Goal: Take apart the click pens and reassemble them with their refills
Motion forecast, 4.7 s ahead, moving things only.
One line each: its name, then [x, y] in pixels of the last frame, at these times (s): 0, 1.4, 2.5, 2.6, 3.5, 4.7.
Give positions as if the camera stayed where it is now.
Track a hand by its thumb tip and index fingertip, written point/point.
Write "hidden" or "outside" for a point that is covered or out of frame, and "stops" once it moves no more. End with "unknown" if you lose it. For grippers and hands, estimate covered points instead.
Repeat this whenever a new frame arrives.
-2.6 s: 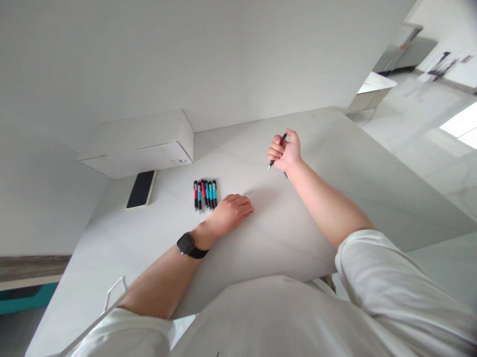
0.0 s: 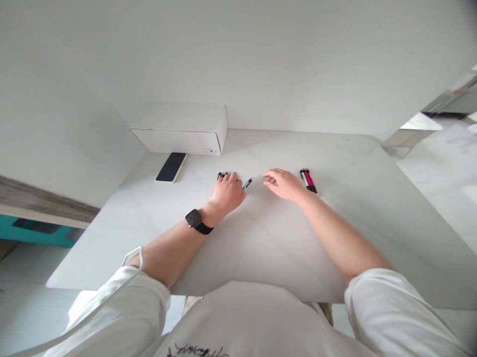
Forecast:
teal click pen barrel: [247, 184] [259, 183] [259, 183] [259, 183] [266, 178] [278, 181]
left hand: [245, 190]/[241, 189] [251, 185]/[250, 184] [249, 185]/[249, 184] [249, 185]/[249, 184] [250, 187]/[254, 180] [251, 192]/[254, 187]
right hand: [267, 183]/[264, 180] [263, 185]/[261, 184] [263, 186]/[262, 183] [264, 186]/[262, 182] [268, 179]/[269, 173] [277, 172]/[276, 173]

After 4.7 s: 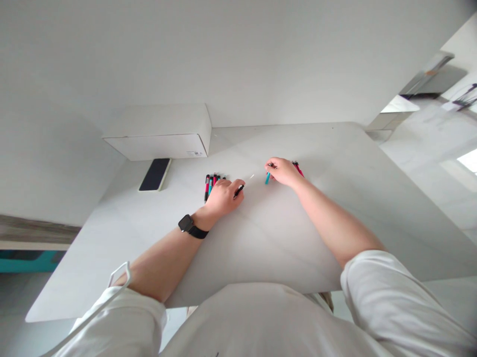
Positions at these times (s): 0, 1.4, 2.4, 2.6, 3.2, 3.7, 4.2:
teal click pen barrel: [268, 177] [267, 187] stops
white pen refill: [250, 179] [250, 178] [270, 173] [267, 186] [261, 187] stops
small pen spring: hidden hidden [242, 180] [244, 182] [245, 182] [250, 176] [256, 183]
right hand: [266, 168]/[265, 169] [259, 174]/[259, 175] [272, 150]/[274, 162] [255, 168]/[267, 174] [252, 170]/[258, 173] [252, 175]/[250, 176] [258, 180]/[255, 183]

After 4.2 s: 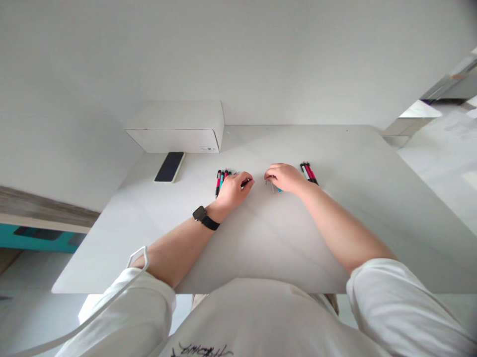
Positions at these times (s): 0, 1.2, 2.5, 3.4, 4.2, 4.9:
black pen grip section: [246, 181] [259, 174] [256, 176] [262, 171] [258, 185] [255, 185]
silver pen tip: hidden [251, 175] [247, 175] [247, 184] stops
right hand: [269, 178]/[265, 181] [265, 172]/[266, 179] [262, 174]/[262, 177] [268, 171]/[266, 170] [262, 180]/[260, 181] [259, 176]/[256, 176]

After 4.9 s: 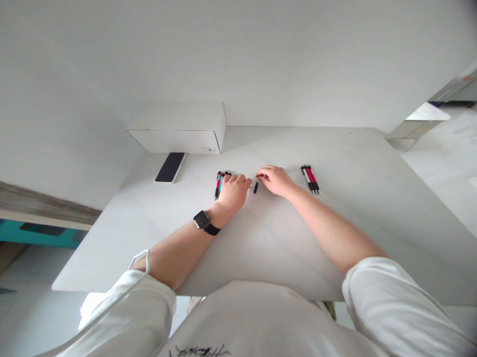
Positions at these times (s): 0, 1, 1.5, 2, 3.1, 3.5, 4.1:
left hand: [247, 186]/[248, 188] [272, 215]/[266, 224] [268, 231]/[262, 226] [267, 226]/[264, 223] [248, 186]/[250, 186] [250, 184]/[251, 182] [254, 187]/[253, 190]
right hand: [260, 178]/[257, 178] [275, 187]/[280, 200] [269, 206]/[275, 205] [273, 203]/[273, 209] [261, 188]/[255, 190] [263, 184]/[259, 182] [265, 189]/[260, 187]

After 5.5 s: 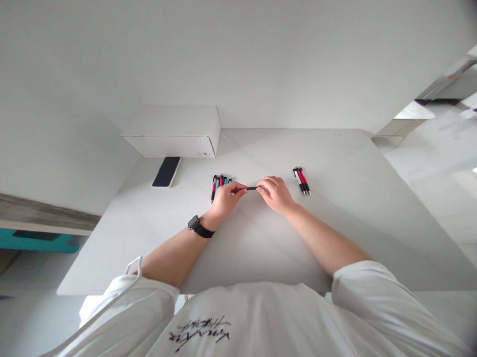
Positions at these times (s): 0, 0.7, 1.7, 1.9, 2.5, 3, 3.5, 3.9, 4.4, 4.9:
black pen grip section: [252, 188] [252, 190] [248, 188] [248, 190] [248, 189] [248, 189] [248, 190] [248, 190] [240, 182] [247, 188]
white pen refill: [265, 187] [265, 187] [265, 187] [265, 187] [265, 187] [265, 187] [265, 186] [264, 184] [249, 203] [268, 175]
right hand: [258, 190]/[257, 188] [258, 191]/[256, 190] [261, 182]/[261, 183] [260, 184]/[260, 184] [271, 176]/[267, 175] [271, 187]/[269, 186] [269, 188]/[268, 187] [267, 189]/[267, 187] [260, 199]/[258, 200] [266, 178]/[265, 177]

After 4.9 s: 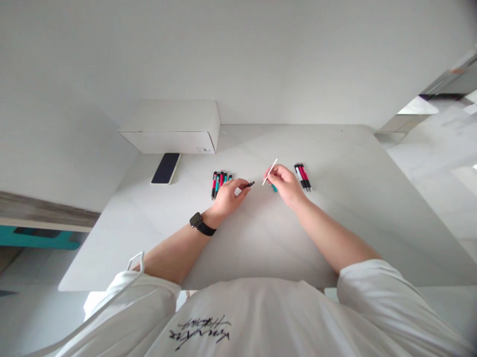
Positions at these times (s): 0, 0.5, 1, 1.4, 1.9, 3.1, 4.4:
teal click pen barrel: [274, 187] [273, 185] [273, 184] [273, 183] [271, 175] [246, 180] [260, 182]
black pen grip section: [250, 184] [250, 185] [251, 187] [253, 190] [254, 205] stops
white pen refill: [270, 172] [269, 174] [263, 179] [266, 188] hidden [260, 222] [260, 222]
silver pen tip: hidden hidden hidden [244, 195] hidden [242, 206] hidden
right hand: [268, 175]/[267, 174] [269, 175]/[268, 174] [261, 183]/[259, 182] [274, 185]/[277, 178] [279, 179]/[277, 180] [267, 183]/[266, 182] [264, 180]/[261, 180]

